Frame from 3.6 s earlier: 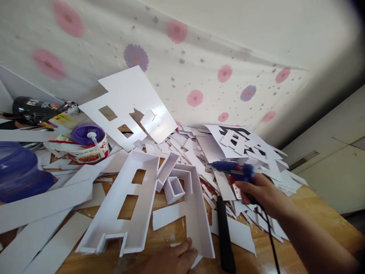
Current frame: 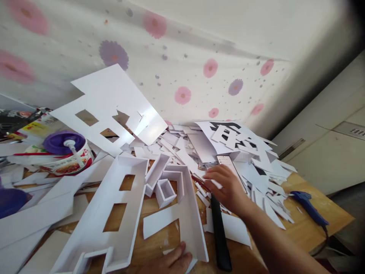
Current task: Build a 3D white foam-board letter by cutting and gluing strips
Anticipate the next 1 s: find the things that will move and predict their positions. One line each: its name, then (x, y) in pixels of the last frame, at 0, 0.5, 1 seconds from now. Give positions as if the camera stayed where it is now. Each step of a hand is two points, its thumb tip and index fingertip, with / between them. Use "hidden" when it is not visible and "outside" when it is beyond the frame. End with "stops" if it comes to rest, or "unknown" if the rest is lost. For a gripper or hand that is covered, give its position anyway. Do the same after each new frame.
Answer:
small white foam scrap: (214, 183) (192, 182) (197, 176)
right hand: (208, 180)/(203, 180) (185, 180)/(183, 183) (193, 175)/(189, 175)

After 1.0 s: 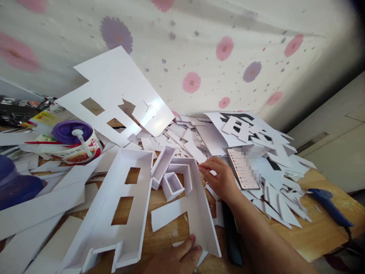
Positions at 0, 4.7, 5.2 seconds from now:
3D white foam-board letter: (160, 202) (133, 191) (139, 222)
left hand: outside/(199, 248) (49, 242)/(65, 226) unknown
right hand: (202, 168)/(198, 168) (190, 266)/(177, 253) (197, 232)/(186, 232)

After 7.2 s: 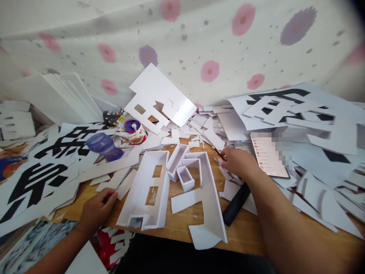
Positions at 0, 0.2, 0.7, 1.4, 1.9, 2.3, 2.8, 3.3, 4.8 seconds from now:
red pencil: (220, 154) (217, 151) (213, 153) (192, 182) (192, 184) (191, 181) (249, 150) (233, 150) (233, 144)
left hand: (117, 192)/(116, 195) (117, 193)/(116, 196) (116, 187)/(117, 191) (174, 184)/(183, 168) (172, 183)/(184, 168) (171, 185)/(183, 168) (138, 147)/(141, 144) (143, 149)/(145, 148) (169, 153)/(177, 148)
right hand: (223, 160)/(222, 159) (220, 159)/(219, 158) (208, 160)/(209, 163) (190, 180)/(186, 175) (191, 178)/(186, 176) (191, 179)/(186, 175) (241, 142)/(231, 143) (225, 142)/(227, 149) (227, 140)/(223, 138)

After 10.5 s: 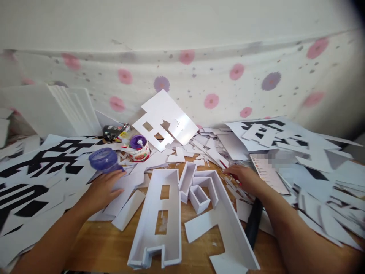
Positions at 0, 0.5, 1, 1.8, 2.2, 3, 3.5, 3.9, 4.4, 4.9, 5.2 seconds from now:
red pencil: (226, 167) (218, 170) (218, 170) (218, 170) (218, 170) hidden hidden hidden hidden hidden hidden
long white foam-board strip: (125, 181) (139, 183) (162, 187) (200, 171) (198, 172) (176, 213) (167, 223) (173, 228) (172, 228) stops
right hand: (233, 178)/(222, 174) (228, 178)/(223, 182) (229, 184)/(216, 175) (239, 168)/(239, 171) (236, 166)/(235, 165) outside outside/(150, 272) outside/(163, 255) outside/(162, 263) outside/(161, 259) outside/(158, 262)

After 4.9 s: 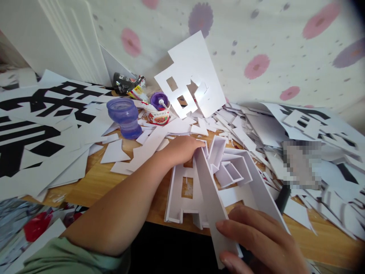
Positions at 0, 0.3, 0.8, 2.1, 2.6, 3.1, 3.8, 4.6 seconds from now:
long white foam-board strip: (211, 198) (209, 198) (208, 198) hidden (214, 204) (219, 210) stops
black utility knife: (282, 199) (282, 199) (282, 199) (305, 202) (297, 135) (218, 144) (203, 147) (199, 146)
right hand: (226, 260)/(219, 230) (222, 257)/(215, 231) (229, 269)/(220, 239) (319, 201)/(305, 196) (262, 147)/(262, 126) (218, 159)/(211, 144) (193, 155)/(202, 154) (191, 155)/(201, 153)

